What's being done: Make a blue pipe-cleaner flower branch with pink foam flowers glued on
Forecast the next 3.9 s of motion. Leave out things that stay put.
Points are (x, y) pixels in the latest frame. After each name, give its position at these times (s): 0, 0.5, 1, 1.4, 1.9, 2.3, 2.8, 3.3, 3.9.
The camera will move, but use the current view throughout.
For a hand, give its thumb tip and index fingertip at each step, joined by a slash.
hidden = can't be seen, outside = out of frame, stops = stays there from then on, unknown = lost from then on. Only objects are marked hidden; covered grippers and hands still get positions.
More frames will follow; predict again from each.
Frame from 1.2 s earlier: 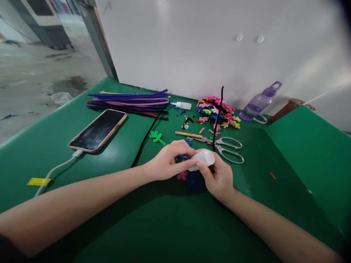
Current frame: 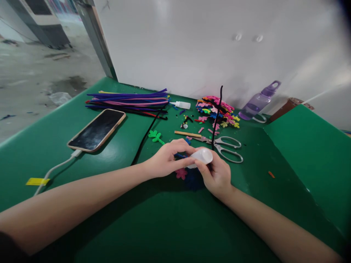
left hand: (195, 162)/(201, 157) (195, 162)/(201, 156) (195, 161)/(199, 158) (195, 160)/(198, 158) (196, 160)/(195, 160) (196, 161)/(194, 161) (196, 163)/(195, 164) (197, 164)/(196, 164) (197, 162)/(197, 161)

